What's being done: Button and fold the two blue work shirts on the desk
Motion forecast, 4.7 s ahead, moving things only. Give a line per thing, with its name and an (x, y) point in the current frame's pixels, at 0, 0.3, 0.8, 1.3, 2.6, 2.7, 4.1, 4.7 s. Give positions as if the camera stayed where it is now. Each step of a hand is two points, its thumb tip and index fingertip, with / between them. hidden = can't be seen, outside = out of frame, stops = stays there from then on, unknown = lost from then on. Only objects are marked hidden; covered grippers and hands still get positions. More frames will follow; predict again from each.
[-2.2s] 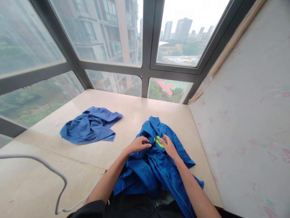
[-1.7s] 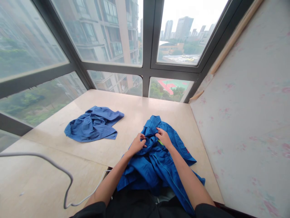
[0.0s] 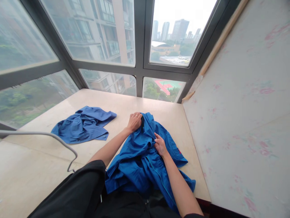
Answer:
bright blue work shirt with yellow reflective stripes: (146, 154) (147, 155) (149, 156) (147, 156) (144, 155) (141, 155) (137, 150) (140, 153)
left hand: (141, 121)/(143, 117) (146, 124)/(145, 123) (149, 132)/(149, 134) (128, 105)/(128, 105) (119, 137)/(122, 138) (118, 137)/(120, 138) (104, 118)/(100, 116) (133, 155)/(130, 142)
right hand: (155, 139)/(154, 133) (155, 138)/(155, 133) (155, 137)/(155, 133) (155, 137)/(155, 134) (163, 125)/(164, 125) (163, 126)/(165, 125) (158, 137)/(159, 132) (171, 148)/(174, 150)

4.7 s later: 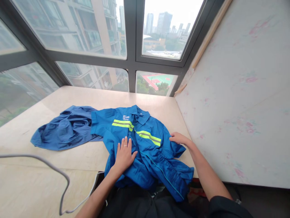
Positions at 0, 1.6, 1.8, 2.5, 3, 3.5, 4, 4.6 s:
bright blue work shirt with yellow reflective stripes: (141, 148) (146, 142) (146, 141) (147, 144) (146, 144) (146, 137) (146, 131) (147, 131)
left hand: (135, 151)/(130, 139) (129, 152)/(121, 152) (130, 143)/(126, 140) (138, 130)/(137, 133) (135, 138)/(132, 131) (143, 139)/(137, 128) (135, 126)/(136, 123) (118, 162)/(117, 151)
right hand: (171, 139)/(173, 140) (156, 136)/(156, 128) (161, 136)/(163, 134) (153, 119)/(155, 121) (154, 119)/(152, 116) (149, 114)/(155, 110) (151, 109)/(154, 106) (173, 140)/(171, 136)

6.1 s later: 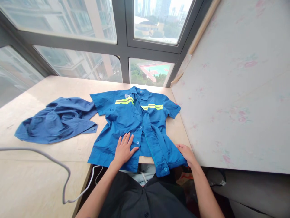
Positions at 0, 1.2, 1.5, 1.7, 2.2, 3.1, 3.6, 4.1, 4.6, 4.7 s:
left hand: (137, 147)/(134, 135) (134, 156)/(135, 159) (118, 136)/(118, 134) (144, 153)/(145, 147) (133, 163)/(135, 149) (136, 146)/(134, 136) (135, 146)/(133, 135) (137, 148)/(135, 136) stops
right hand: (175, 145)/(174, 147) (158, 147)/(157, 140) (153, 145)/(155, 143) (152, 143)/(156, 146) (140, 126)/(145, 128) (136, 99)/(137, 97) (138, 84)/(137, 85) unknown

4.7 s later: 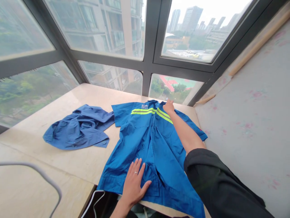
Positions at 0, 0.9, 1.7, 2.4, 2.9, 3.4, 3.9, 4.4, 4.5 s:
left hand: (147, 181)/(146, 163) (157, 191)/(155, 168) (158, 179)/(158, 182) (139, 193)/(146, 181) (142, 194)/(147, 183) (144, 192)/(146, 190) (136, 193)/(137, 188) (148, 196)/(150, 200) (148, 192)/(151, 199)
right hand: (166, 105)/(166, 101) (173, 193)/(166, 175) (187, 200)/(181, 182) (206, 217)/(197, 209) (150, 213)/(143, 187) (160, 190)/(157, 183) (163, 187)/(166, 196) (181, 186)/(178, 184) (185, 187)/(184, 183)

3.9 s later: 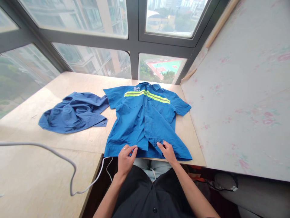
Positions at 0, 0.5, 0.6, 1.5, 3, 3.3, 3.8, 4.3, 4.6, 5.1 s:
left hand: (137, 149)/(138, 147) (147, 151)/(149, 154) (147, 149)/(149, 153) (149, 150)/(150, 155) (146, 148)/(146, 156) (145, 148)/(145, 154) (144, 150)/(146, 152) (145, 150)/(146, 152) (144, 148)/(145, 150) (145, 145)/(147, 149)
right hand: (158, 143)/(160, 149) (170, 140)/(169, 140) (174, 140)/(173, 138) (152, 148)/(148, 143) (150, 146)/(149, 146) (149, 145)/(148, 145) (149, 144)/(147, 145) (148, 144)/(145, 145) (147, 144)/(144, 144) (147, 145)/(145, 141)

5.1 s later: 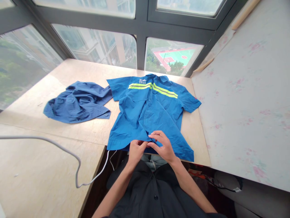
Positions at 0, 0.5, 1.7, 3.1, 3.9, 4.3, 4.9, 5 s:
bright blue work shirt with yellow reflective stripes: (150, 111) (150, 111) (150, 111) (149, 114) (150, 116) (148, 116) stops
left hand: (148, 141)/(150, 145) (151, 139)/(152, 140) (149, 140)/(149, 141) (122, 145)/(124, 145) (119, 125)/(113, 122) (108, 121)/(109, 123) (109, 126)/(108, 131) (107, 125)/(107, 129)
right hand: (150, 142)/(149, 137) (153, 137)/(151, 138) (154, 137)/(153, 138) (165, 135)/(165, 127) (181, 130)/(180, 130) (183, 126)/(184, 131) (181, 131)/(184, 131) (184, 130)/(187, 131)

